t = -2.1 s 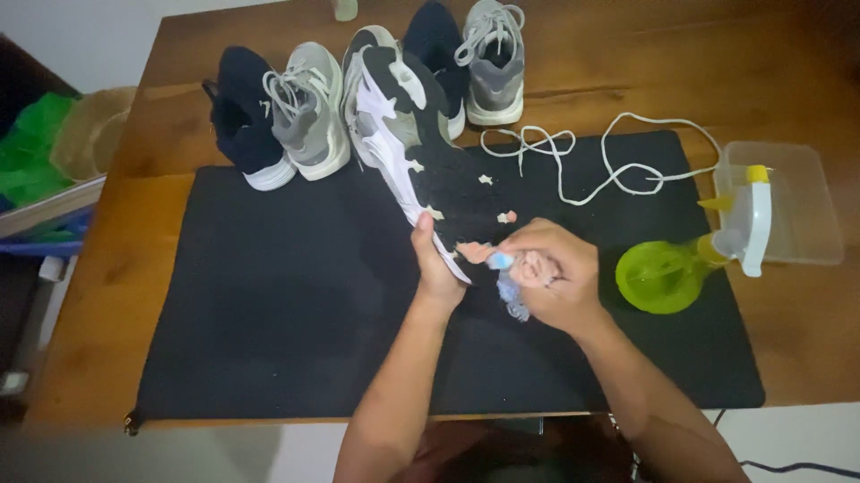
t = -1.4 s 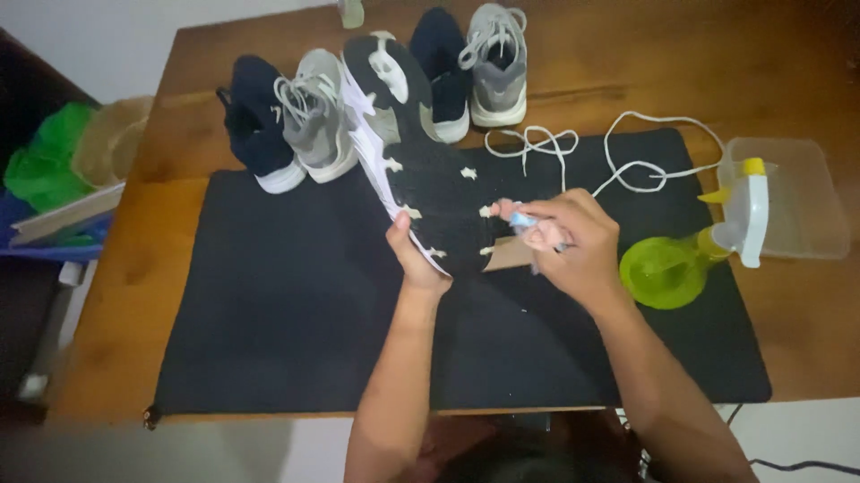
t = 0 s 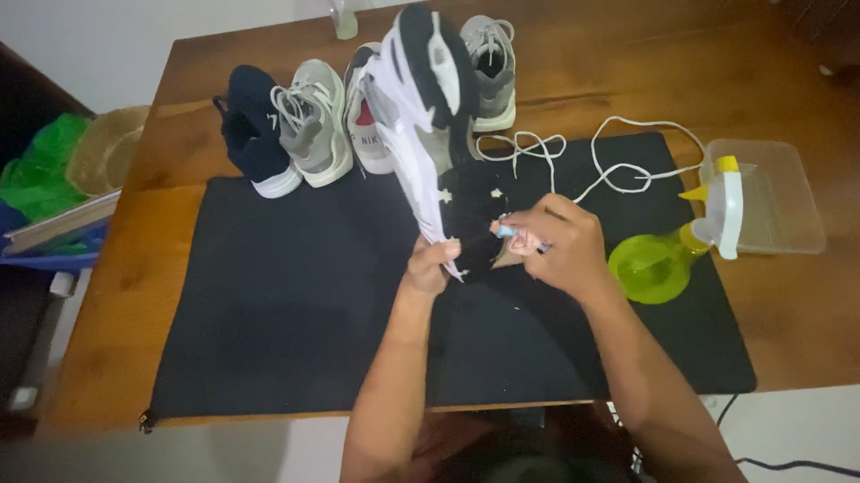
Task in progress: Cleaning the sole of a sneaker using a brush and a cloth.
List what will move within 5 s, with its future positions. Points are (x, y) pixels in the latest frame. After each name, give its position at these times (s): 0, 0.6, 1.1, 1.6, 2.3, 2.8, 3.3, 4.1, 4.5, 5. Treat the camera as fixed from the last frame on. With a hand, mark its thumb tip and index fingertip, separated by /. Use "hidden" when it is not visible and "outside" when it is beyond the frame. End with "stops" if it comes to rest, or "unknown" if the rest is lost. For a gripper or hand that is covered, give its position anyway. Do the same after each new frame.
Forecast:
white and grey New Balance sneaker: (437, 145) (481, 150) (467, 148) (454, 149) (448, 178) (505, 215) (493, 214) (498, 214) (495, 210) (491, 204)
blue and pink cloth: (517, 237) (539, 240) (536, 235) (538, 224) (532, 238) (577, 212) (548, 222) (554, 226) (565, 233) (551, 251)
left hand: (461, 253)/(464, 201) (505, 271)/(494, 205) (490, 267)/(492, 215) (478, 261)/(465, 208) (414, 196)/(483, 171) (487, 259)/(493, 254) (488, 241)/(502, 235) (474, 234)/(492, 231) (476, 227)/(489, 226) (492, 228)/(483, 205)
right hand: (516, 231)/(506, 224) (520, 224)/(522, 214) (522, 217)/(532, 218) (536, 211)/(528, 198) (519, 230)/(513, 215) (565, 190)/(571, 178) (526, 206)/(537, 213) (530, 208)/(535, 208) (533, 222)/(542, 215) (520, 246)/(524, 241)

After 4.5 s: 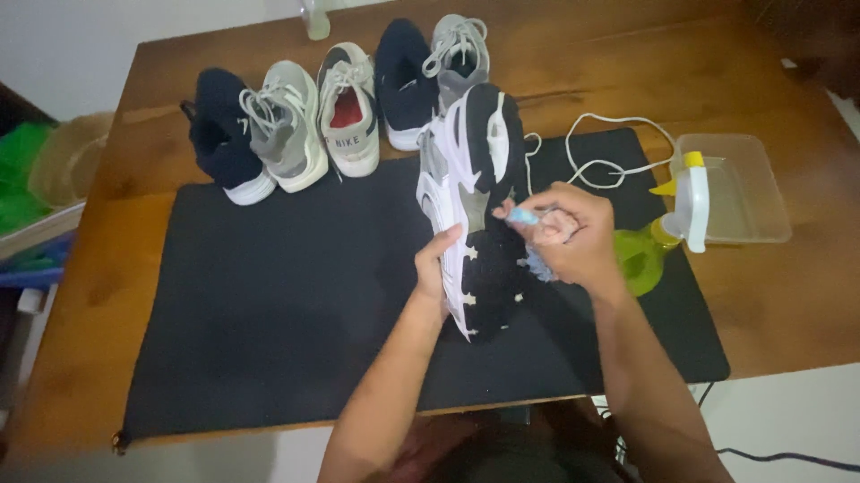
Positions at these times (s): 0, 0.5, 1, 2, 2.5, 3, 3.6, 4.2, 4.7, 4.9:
white and grey New Balance sneaker: (473, 209) (469, 204) (469, 203) (438, 193) (466, 205) (457, 213) (469, 206) (471, 198) (484, 207) (487, 208)
blue and pink cloth: (540, 232) (527, 251) (522, 239) (513, 234) (518, 243) (484, 180) (469, 268) (492, 241) (502, 258) (508, 270)
left hand: (455, 227)/(469, 225) (469, 228)/(461, 205) (481, 222)/(457, 206) (451, 204)/(435, 195) (491, 220)/(450, 189) (480, 215)/(465, 208) (454, 198)/(455, 235) (456, 202)/(460, 248) (468, 207)/(469, 247) (477, 207)/(469, 245)
right hand: (509, 221)/(517, 214) (496, 247)/(500, 241) (497, 231)/(502, 227) (498, 213)/(507, 207) (490, 229)/(498, 225) (479, 186)/(479, 170) (488, 263)/(471, 252) (482, 231)/(484, 218) (492, 258)/(493, 248) (497, 267)/(497, 253)

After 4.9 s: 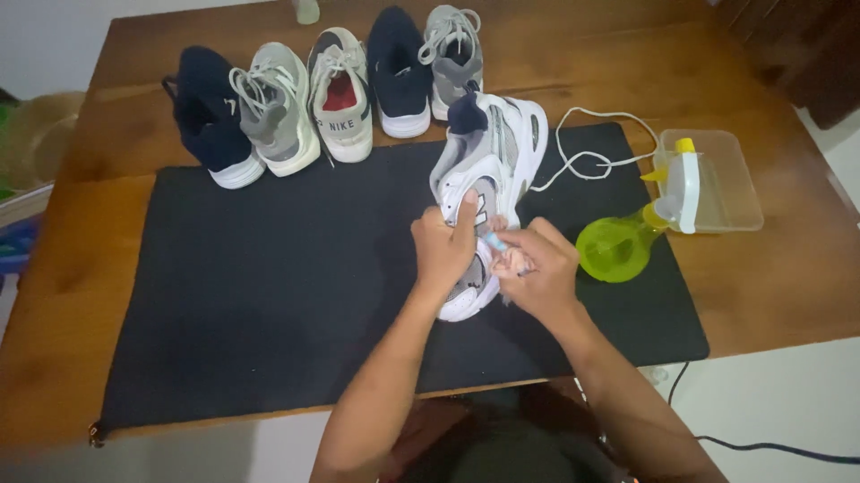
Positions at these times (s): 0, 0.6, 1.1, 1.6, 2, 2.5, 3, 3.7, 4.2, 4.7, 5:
white and grey New Balance sneaker: (484, 195) (443, 165) (475, 203) (457, 184) (422, 170) (417, 161) (422, 165) (462, 205) (424, 171) (379, 168) (371, 172)
blue and pink cloth: (505, 255) (493, 186) (532, 91) (483, 190) (461, 252) (469, 255) (480, 214) (486, 96) (450, 241) (442, 335) (495, 295)
left hand: (474, 193)/(465, 232) (436, 176)/(440, 210) (467, 215)/(467, 221) (434, 193)/(440, 229) (400, 181)/(411, 219) (400, 190)/(416, 229) (409, 199)/(425, 240) (448, 221)/(446, 243) (405, 192)/(418, 226) (351, 183)/(380, 205) (345, 180)/(369, 176)
right hand: (494, 252)/(495, 238) (484, 178)/(492, 176) (517, 71)/(529, 77) (477, 181)/(487, 183) (443, 258)/(447, 250) (456, 290)/(446, 253) (459, 239)/(459, 203) (467, 103)/(467, 54) (448, 261)/(432, 222) (456, 360)/(427, 328) (528, 278)/(518, 241)

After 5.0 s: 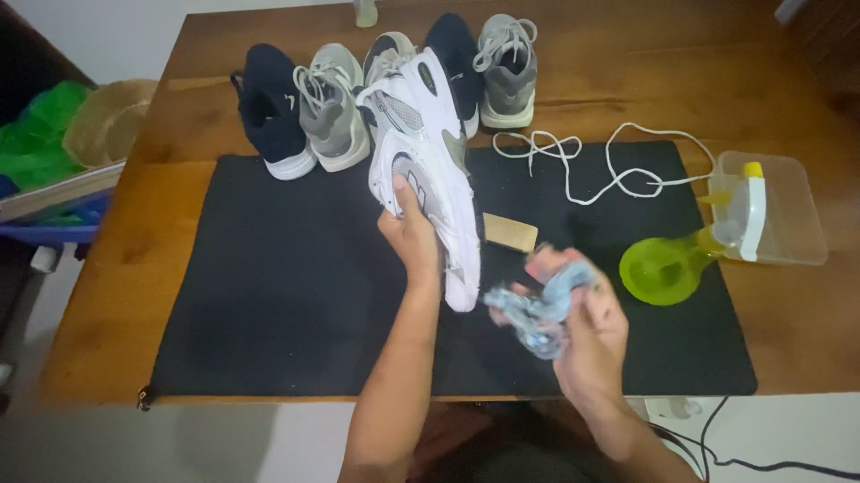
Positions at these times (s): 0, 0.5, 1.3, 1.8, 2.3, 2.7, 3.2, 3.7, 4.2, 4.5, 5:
white and grey New Balance sneaker: (423, 174) (483, 189) (516, 194) (547, 220) (581, 242) (516, 181) (607, 226) (551, 249) (536, 233) (530, 220) (520, 208)
blue and pink cloth: (537, 306) (539, 305) (590, 294) (600, 269) (673, 144) (552, 216) (653, 312) (712, 341) (673, 315) (642, 295) (586, 269)
left hand: (399, 181)/(419, 178) (401, 203)/(508, 180) (481, 211)/(496, 191) (523, 283)/(498, 207) (564, 303)/(530, 206) (539, 254)/(496, 172) (583, 310)/(544, 205) (515, 261)/(488, 227) (481, 232)/(494, 224) (498, 232)/(508, 217) (494, 222)/(512, 208)
right hand: (574, 292)/(565, 255) (564, 295)/(546, 287) (557, 306)/(587, 282) (618, 254)/(617, 242) (739, 95)/(713, 115) (565, 200)/(563, 220) (714, 274)/(684, 278) (689, 261)/(647, 285) (613, 353)/(618, 259) (585, 279)/(605, 243) (594, 242)/(587, 227)

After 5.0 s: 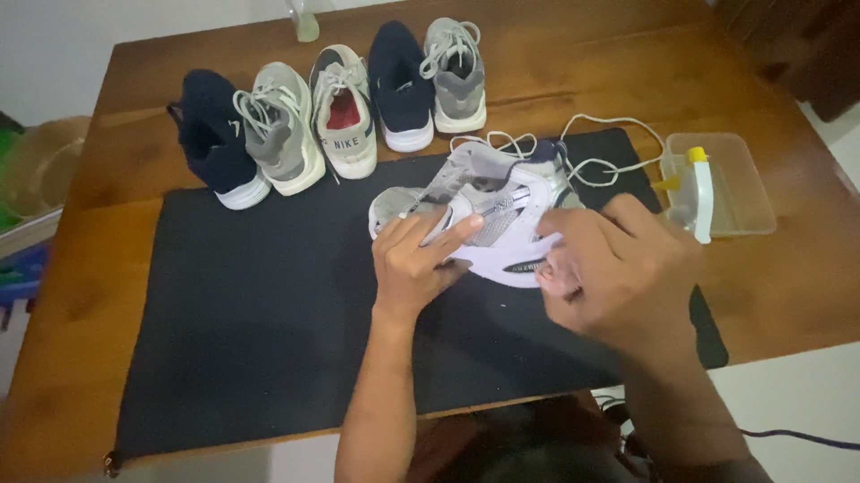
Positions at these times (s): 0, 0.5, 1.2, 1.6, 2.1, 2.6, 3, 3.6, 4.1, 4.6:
white and grey New Balance sneaker: (484, 217) (473, 195) (434, 184) (446, 185) (444, 174) (359, 192) (353, 165) (399, 177) (396, 197) (390, 201)
blue and pink cloth: (556, 274) (465, 292) (519, 224) (532, 217) (553, 207) (578, 193) stops
wooden shoe brush: (473, 244) (473, 244) (473, 244) (473, 244) (473, 244) (473, 244) (511, 231) (541, 156) (530, 168) (527, 174)
left hand: (460, 233)/(476, 219) (472, 240)/(462, 222) (430, 216)/(396, 181) (424, 209)/(363, 185) (495, 212)/(427, 190) (406, 206)/(367, 179) (398, 181)/(365, 162) (458, 188)/(451, 188) (445, 182)/(426, 192) (445, 193)/(421, 188)
right hand: (559, 248)/(551, 234) (456, 268)/(467, 261) (489, 240)/(507, 160) (484, 221)/(517, 151) (528, 187)/(529, 170) (465, 264)/(470, 189) (491, 238)/(481, 215) (493, 186)/(492, 144) (479, 205)/(488, 174) (496, 207)/(510, 177)

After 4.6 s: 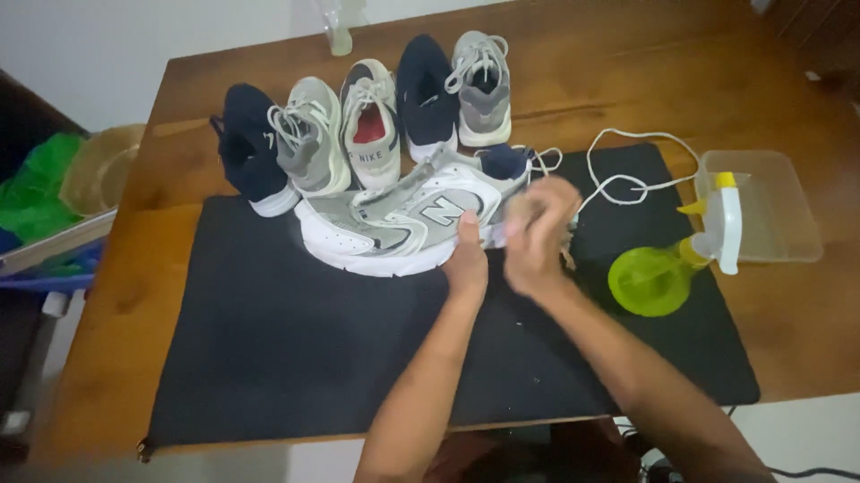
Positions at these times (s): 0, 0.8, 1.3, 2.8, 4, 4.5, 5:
white and grey New Balance sneaker: (410, 215) (413, 216) (410, 218) (406, 235) (433, 205) (440, 208) (440, 208)
wooden shoe brush: (520, 215) (526, 209) (505, 242) (550, 194) (567, 193) (563, 207) (563, 211)
left hand: (465, 209)/(442, 202) (467, 211)/(441, 211) (471, 207)/(437, 205) (442, 235)/(434, 224) (436, 209)/(455, 182) (423, 202)/(447, 182) (422, 200)/(449, 182)
right hand: (511, 229)/(528, 199) (512, 238)/(529, 182) (505, 255)/(531, 170) (526, 229)/(555, 159) (559, 212)/(581, 162) (550, 261)/(569, 177) (555, 248)/(568, 172)

